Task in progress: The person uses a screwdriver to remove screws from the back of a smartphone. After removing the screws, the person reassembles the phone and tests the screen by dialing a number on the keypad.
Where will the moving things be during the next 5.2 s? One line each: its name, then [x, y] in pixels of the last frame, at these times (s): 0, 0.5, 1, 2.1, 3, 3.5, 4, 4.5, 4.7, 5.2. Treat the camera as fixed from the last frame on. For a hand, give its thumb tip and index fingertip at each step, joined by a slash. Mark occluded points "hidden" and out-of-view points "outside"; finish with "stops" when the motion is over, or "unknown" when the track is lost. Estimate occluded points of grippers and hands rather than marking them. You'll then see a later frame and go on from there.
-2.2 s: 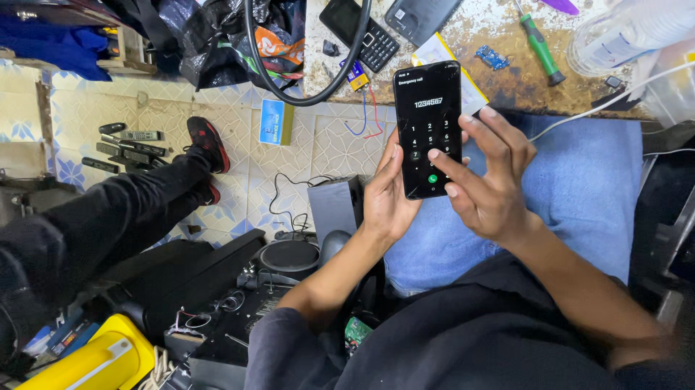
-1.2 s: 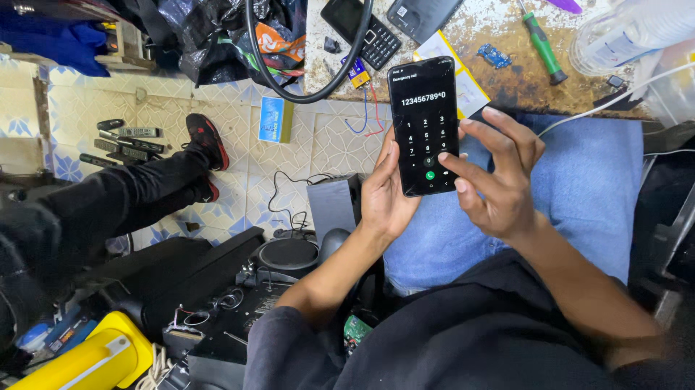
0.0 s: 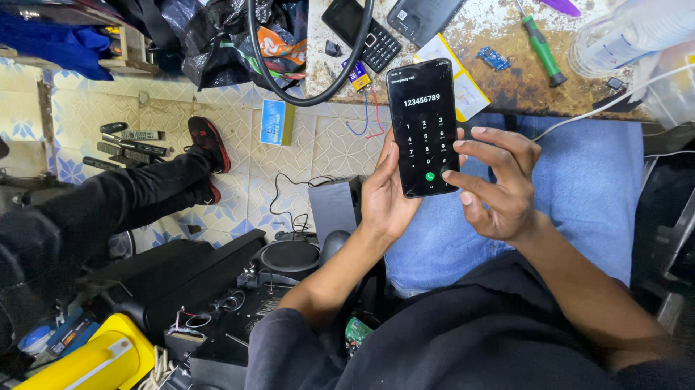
black touchscreen smartphone: [424, 127] [424, 127] [423, 126] [420, 126] [413, 135] [388, 153] [391, 156] stops
dark phone back cover: [426, 14] [426, 14] [426, 14] [426, 14] [426, 14] [426, 14] [426, 14] [426, 14] [426, 14] outside
purple toothbrush: [558, 5] [558, 5] [558, 5] [558, 5] [558, 5] [558, 5] outside outside outside outside
left hand: [397, 144]/[407, 111] [396, 144]/[404, 112] [396, 144]/[404, 111] [392, 145]/[399, 114] [402, 156]/[395, 123] [403, 152]/[397, 125] [397, 148]/[403, 126] [398, 145]/[408, 126] stops
right hand: [462, 196]/[443, 177] [461, 194]/[442, 177] [458, 194]/[441, 177] [444, 210]/[429, 193] [457, 166]/[441, 169] [408, 213]/[408, 177] outside outside outside outside

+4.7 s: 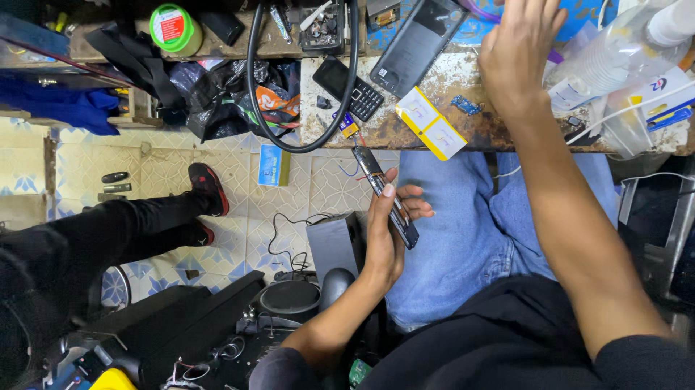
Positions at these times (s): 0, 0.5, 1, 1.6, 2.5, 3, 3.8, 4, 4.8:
black touchscreen smartphone: [384, 197] [386, 197] [386, 197] [394, 198] [392, 197] [398, 203] [401, 202] [403, 200] [407, 199]
dark phone back cover: [418, 46] [407, 38] [429, 29] [413, 158] [409, 188] [425, 185] [411, 194] stops
purple toothbrush: [495, 19] [514, 36] stops
left hand: [389, 188]/[397, 171] [390, 188]/[397, 173] [386, 189]/[399, 171] [397, 197]/[406, 169] [415, 208]/[403, 169] [418, 211]/[411, 174] [413, 226]/[411, 167] [415, 232]/[412, 165] [414, 228]/[406, 153]
right hand: [503, 32]/[506, 10] [414, 56]/[422, 56] [466, 10]/outside [411, 215]/[405, 215] [416, 254]/[419, 186] [439, 259]/[438, 179] [431, 263]/[419, 204] stops

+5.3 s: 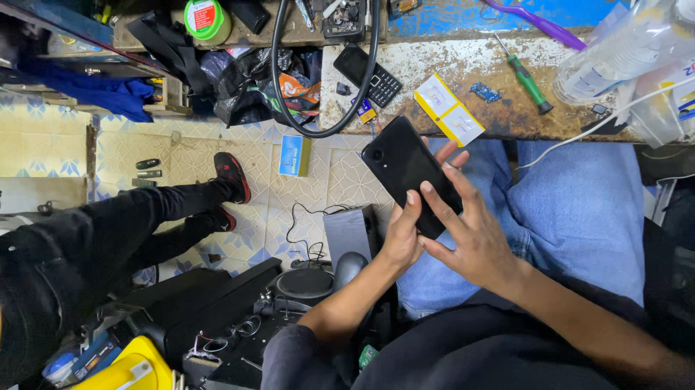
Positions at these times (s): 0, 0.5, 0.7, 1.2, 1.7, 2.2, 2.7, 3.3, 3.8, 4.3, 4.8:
black touchscreen smartphone: [413, 178] [408, 181] [408, 181] [405, 179] [411, 181] [413, 181] [421, 192] [436, 213] [451, 221] [451, 223] [459, 229]
dark phone back cover: [413, 178] [408, 181] [408, 181] [405, 179] [411, 181] [413, 181] [421, 192] [436, 216] [452, 225] [451, 227] [458, 231]
left hand: [410, 193]/[423, 138] [404, 188]/[423, 141] [403, 189]/[423, 143] [395, 182]/[417, 140] [404, 188]/[423, 144] [411, 189]/[424, 141] [428, 193]/[447, 169] [438, 202]/[437, 208] [465, 205]/[460, 204] [417, 193]/[443, 215] [421, 193]/[435, 217]
right hand: [419, 234]/[421, 185] [467, 199]/[462, 212] [466, 200]/[459, 217] [455, 211]/[463, 232] [440, 227]/[455, 246] [426, 239]/[415, 219] [460, 205]/[460, 221] [464, 203]/[466, 220] [474, 191]/[474, 208] [476, 194]/[470, 205] [488, 183]/[481, 201]

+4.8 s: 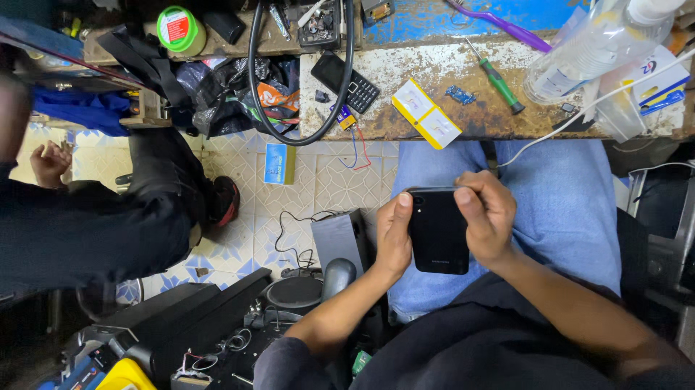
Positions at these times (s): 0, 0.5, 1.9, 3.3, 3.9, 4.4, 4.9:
black touchscreen smartphone: [439, 230] [445, 224] [498, 175] [393, 195] [408, 199] [402, 203] [425, 214]
dark phone back cover: [439, 232] [445, 224] [498, 175] [392, 197] [406, 200] [398, 209] hidden
left hand: [401, 196]/[416, 219] [415, 194]/[421, 215] [468, 222]/[461, 233] [361, 177]/[383, 174] [391, 194]/[401, 186] [356, 179]/[400, 192] [418, 185]/[445, 195]
right hand: [463, 183]/[458, 201] [472, 164]/[473, 192] [552, 118]/[541, 134] [425, 226]/[431, 220] [413, 212]/[420, 204] [413, 217]/[417, 208] [436, 231]/[436, 222]

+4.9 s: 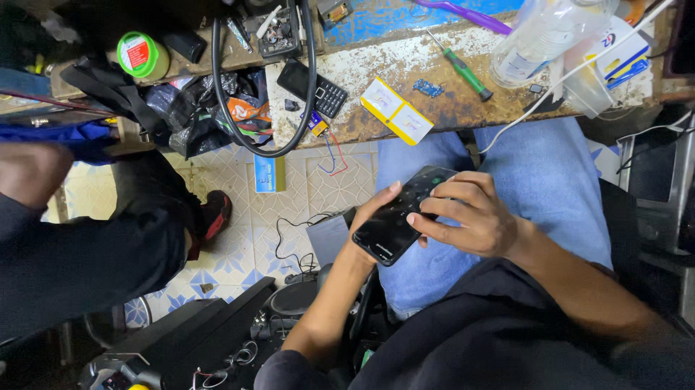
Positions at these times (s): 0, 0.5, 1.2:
black touchscreen smartphone: [404, 214] [425, 202] [403, 179]
left hand: [395, 184]/[424, 191] [423, 205]/[426, 196] [354, 189]/[379, 180]
right hand: [413, 233]/[412, 222] [466, 165]/[472, 121] [456, 204]/[443, 199]

